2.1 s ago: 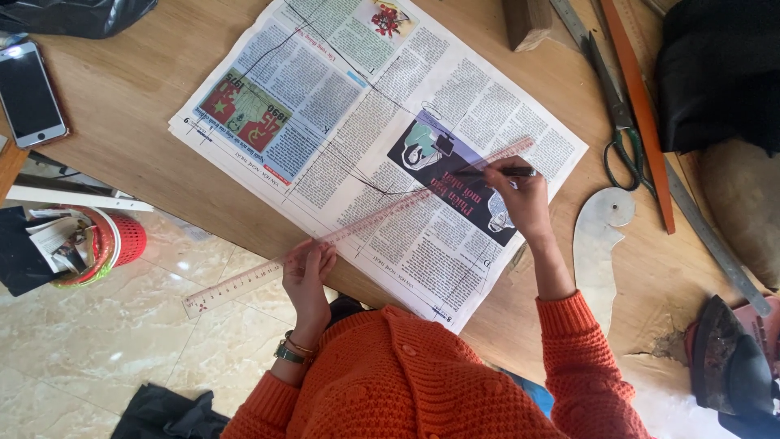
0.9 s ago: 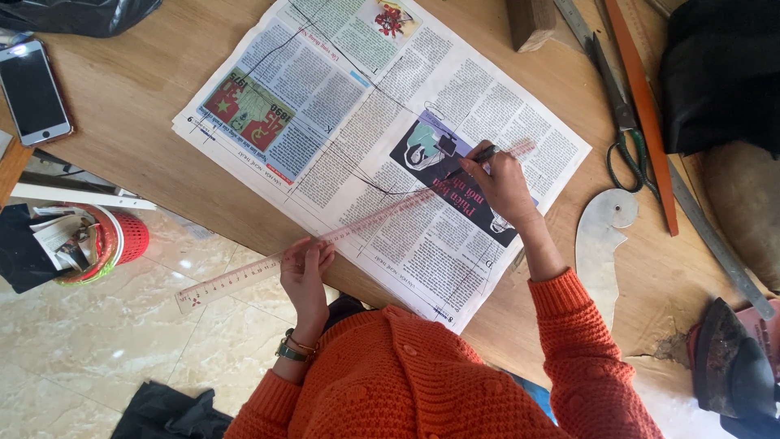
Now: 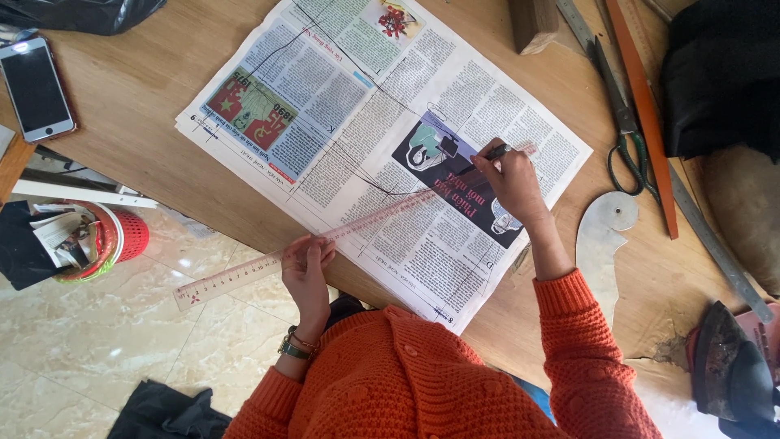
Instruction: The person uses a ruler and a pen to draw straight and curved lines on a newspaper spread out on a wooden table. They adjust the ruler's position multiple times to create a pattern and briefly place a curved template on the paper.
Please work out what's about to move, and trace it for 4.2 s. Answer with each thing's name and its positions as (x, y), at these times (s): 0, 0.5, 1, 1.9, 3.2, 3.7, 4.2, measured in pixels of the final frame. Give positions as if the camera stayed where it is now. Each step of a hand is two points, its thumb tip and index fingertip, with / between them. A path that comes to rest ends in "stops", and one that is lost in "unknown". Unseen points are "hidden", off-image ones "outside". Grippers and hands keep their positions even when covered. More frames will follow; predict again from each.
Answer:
clear pink plastic ruler: (356, 226) (355, 225) (359, 223) (401, 235) (364, 216) (461, 257) (483, 265)
black pen: (484, 160) (476, 162) (425, 208) (469, 246) (414, 257) (484, 310) (496, 323)
left hand: (314, 245)/(311, 237) (313, 245)/(309, 236) (309, 242)/(307, 232) (337, 239)/(336, 221) (313, 235)/(317, 198) (317, 230)/(321, 188) (318, 230)/(323, 186)
right hand: (471, 160)/(478, 160) (464, 164)/(469, 167) (409, 219)/(400, 206) (443, 258)/(454, 257) (384, 255)/(395, 262) (457, 291)/(466, 306) (469, 297)/(479, 315)

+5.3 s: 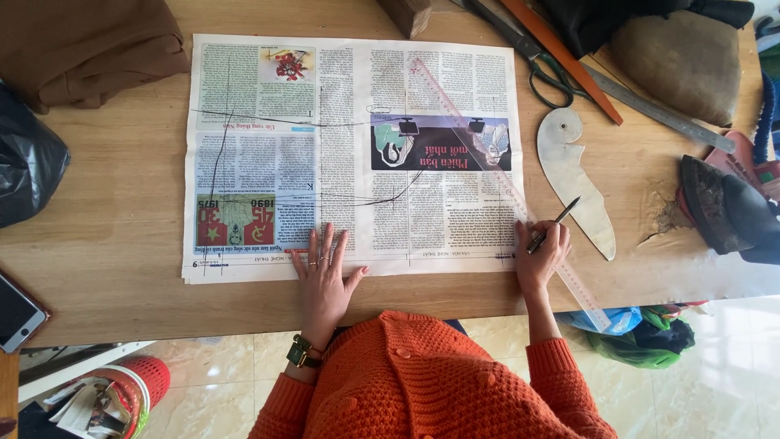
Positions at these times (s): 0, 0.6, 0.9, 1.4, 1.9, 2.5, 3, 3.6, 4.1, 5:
clear pink plastic ruler: (508, 193) (508, 193) (508, 194) (508, 194) (506, 194) (504, 188) (447, 215) (428, 249) (421, 241) (413, 239)
black pen: (553, 224) (552, 225) (551, 224) (552, 224) (552, 223) (552, 220) (523, 235) (507, 242) (511, 220) (513, 210)
left hand: (367, 267)/(346, 230) (367, 267)/(346, 230) (368, 267)/(346, 230) (368, 267)/(346, 231) (367, 266)/(346, 231) (369, 268)/(348, 231) (403, 260)/(393, 236) (400, 248)/(406, 237) (381, 246)/(386, 236) (370, 250)/(373, 239)
right hand: (518, 223)/(536, 230) (517, 223)/(535, 230) (516, 223)/(535, 230) (516, 223)/(535, 230) (516, 224)/(535, 230) (519, 220)/(536, 227) (493, 243)/(509, 247) (482, 257)/(497, 257) (483, 237)/(498, 234) (485, 223)/(498, 221)

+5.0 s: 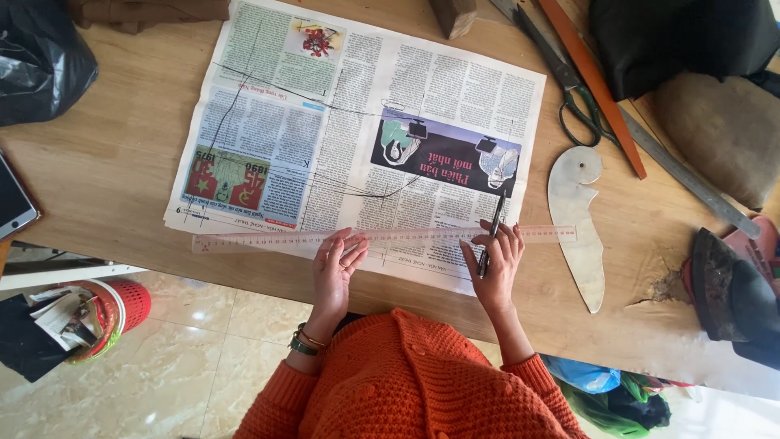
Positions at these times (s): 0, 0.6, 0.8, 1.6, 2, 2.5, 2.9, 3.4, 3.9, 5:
clear pink plastic ruler: (385, 239) (373, 239) (362, 241) (358, 240) (357, 240) (357, 240) (356, 241) (355, 240) (356, 241) (479, 192)
black pen: (491, 237) (478, 241) (472, 244) (471, 246) (473, 246) (472, 245) (472, 246) (474, 247) (475, 255) (560, 290)
left hand: (339, 238)/(347, 229) (343, 238)/(350, 227) (360, 243)/(366, 231) (356, 243)/(363, 233) (355, 242)/(361, 232) (354, 242)/(360, 232) (353, 243)/(359, 233) (351, 243)/(357, 232) (354, 241)/(362, 230) (417, 261)/(421, 238)
right hand: (461, 243)/(473, 243) (447, 254)/(462, 252) (441, 256)/(457, 256) (442, 257)/(456, 257) (444, 257)/(458, 258) (443, 257)/(456, 258) (442, 257)/(455, 258) (443, 257)/(456, 257) (444, 264)/(459, 266) (525, 276)/(542, 289)

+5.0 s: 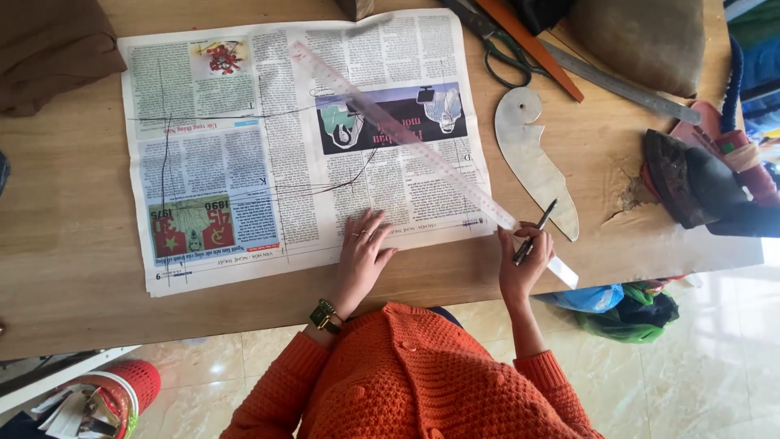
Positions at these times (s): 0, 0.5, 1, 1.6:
clear pink plastic ruler: (433, 163) (213, 162) (145, 209) (245, 159)
black pen: (535, 232) (445, 258) (465, 245) (428, 271)
left hand: (397, 248)/(393, 225) (327, 224)/(344, 201) (141, 216)/(177, 218) (369, 262)/(387, 257)
right hand: (500, 229)/(519, 236) (415, 279)/(430, 272) (450, 255)/(448, 249) (400, 283)/(412, 286)

